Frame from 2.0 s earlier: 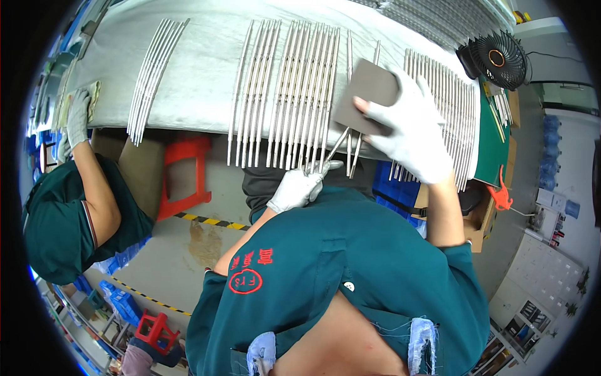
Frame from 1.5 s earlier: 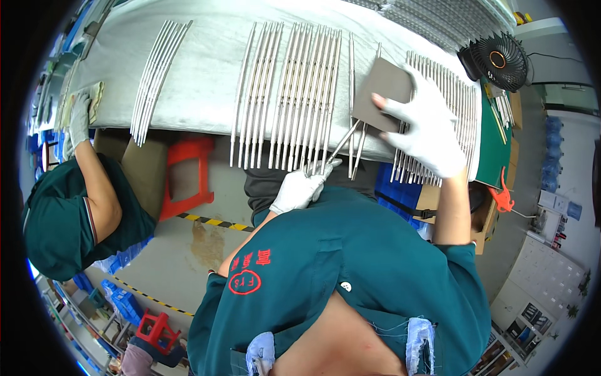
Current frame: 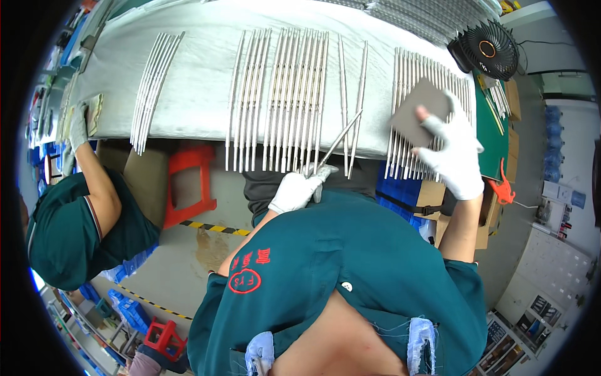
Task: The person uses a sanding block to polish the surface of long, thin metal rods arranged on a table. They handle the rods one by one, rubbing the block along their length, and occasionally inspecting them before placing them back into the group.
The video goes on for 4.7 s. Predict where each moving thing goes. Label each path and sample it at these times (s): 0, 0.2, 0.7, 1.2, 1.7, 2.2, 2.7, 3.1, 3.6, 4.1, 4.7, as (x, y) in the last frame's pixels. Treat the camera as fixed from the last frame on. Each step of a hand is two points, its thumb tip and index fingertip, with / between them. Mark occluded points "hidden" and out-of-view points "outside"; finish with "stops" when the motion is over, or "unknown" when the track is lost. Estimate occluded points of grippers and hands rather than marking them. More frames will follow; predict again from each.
dark gray sanding block: (420, 112) (440, 115) stops
thin metal rod: (341, 137) (339, 137) (385, 160) (335, 100) hidden hidden hidden hidden hidden hidden hidden
thin metal rod: (361, 104) (361, 104) (361, 104) (361, 104) (342, 101) (339, 102) (346, 103) (353, 95) hidden hidden hidden
left hand: (328, 169)/(331, 172) (329, 170)/(331, 175) (330, 196)/(330, 200) (324, 183)/(328, 170) (323, 191)/(333, 187) (324, 180)/(331, 177) (318, 181)/(326, 174) (317, 183)/(326, 178) (312, 183)/(320, 179) (310, 182)/(320, 178) (302, 180)/(313, 175)
right hand: (421, 149)/(420, 109) (440, 142)/(449, 104) (403, 145)/(389, 148) (342, 151)/(327, 141) (354, 126)/(345, 111) (348, 149)/(332, 117) (356, 160)/(340, 125) (326, 181)/(311, 124) (317, 188)/(300, 129) (333, 183)/(318, 129) (323, 184)/(300, 130)

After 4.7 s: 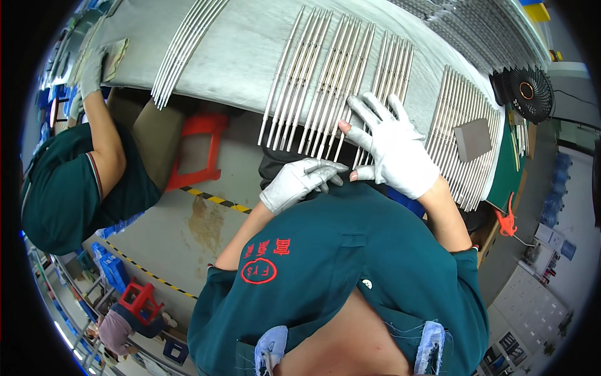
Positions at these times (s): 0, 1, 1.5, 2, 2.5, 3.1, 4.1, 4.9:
dark gray sanding block: (472, 139) (472, 139) (472, 139) (472, 139) (472, 139) hidden (470, 136) (385, 84)
thin metal rod: hidden hidden hidden (338, 83) (336, 85) (439, 153) (332, 120) (340, 114)
left hand: (331, 171)/(341, 167) (328, 171)/(337, 168) (328, 170)/(337, 166) (327, 170)/(337, 164) (322, 150)/(321, 156) (286, 195)/(275, 174) (311, 154)/(327, 165) (316, 158)/(323, 152)
right hand: (352, 180)/(343, 120) (349, 186)/(348, 118) (351, 180)/(340, 119) (355, 177)/(351, 113) (335, 147)/(323, 121) (496, 225)/(496, 184) (461, 151)/(485, 118) (386, 120)/(373, 77)

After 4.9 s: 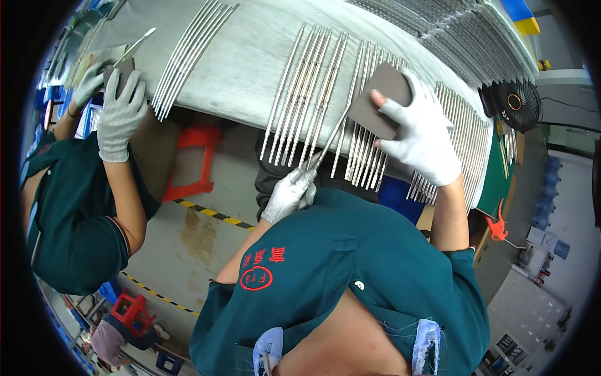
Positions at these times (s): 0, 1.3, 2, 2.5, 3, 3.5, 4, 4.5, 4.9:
dark gray sanding block: (380, 102) (339, 88) (366, 95) (353, 83) (350, 87) (352, 91) (446, 128) stops
thin metal rod: (336, 130) (337, 135) (336, 135) (341, 128) (339, 129) (336, 132) (339, 133) (366, 178) (361, 103)
left hand: (313, 172)/(320, 166) (317, 170)/(325, 164) (319, 170)/(322, 162) (317, 169)/(322, 160) (318, 165)/(323, 160) (320, 168)/(326, 177) (324, 169)/(324, 171) (331, 207)/(334, 192) (330, 180)/(331, 171)
right hand: (382, 135)/(370, 95) (348, 118)/(326, 93) (375, 125)/(352, 101) (363, 117)/(342, 87) (360, 122)/(339, 92) (359, 119)/(337, 94) (444, 148)/(456, 110) (354, 195)/(340, 181) (369, 136)/(356, 129)

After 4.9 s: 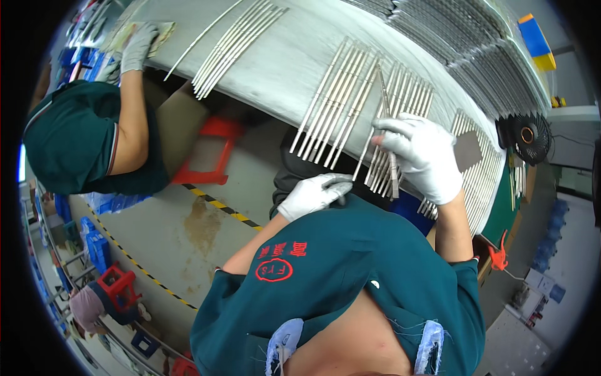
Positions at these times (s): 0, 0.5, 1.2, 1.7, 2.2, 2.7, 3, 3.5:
left hand: (348, 185)/(350, 179) (352, 176)/(355, 169) (328, 174)/(337, 170) (331, 176)/(335, 167) (323, 175)/(328, 165) (328, 173)/(334, 167) (326, 173)/(332, 167) (320, 170)/(326, 161)
right hand: (392, 147)/(381, 139) (370, 141)/(367, 130) (349, 184)/(344, 124) (347, 189)/(339, 127) (356, 189)/(348, 134) unknown

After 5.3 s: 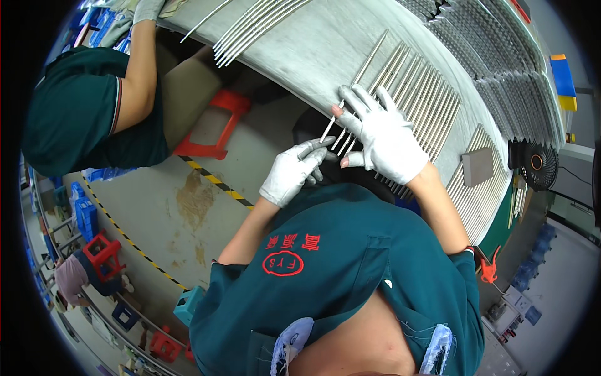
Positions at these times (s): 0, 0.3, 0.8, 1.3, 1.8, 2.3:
row of thin metal rods: hidden (402, 112) (385, 107) (377, 101) (388, 108) hidden
left hand: (322, 151)/(328, 139) (313, 148)/(321, 136) (314, 145)/(318, 139) (335, 169)/(342, 169) (329, 162)/(337, 167) (308, 145)/(315, 152)

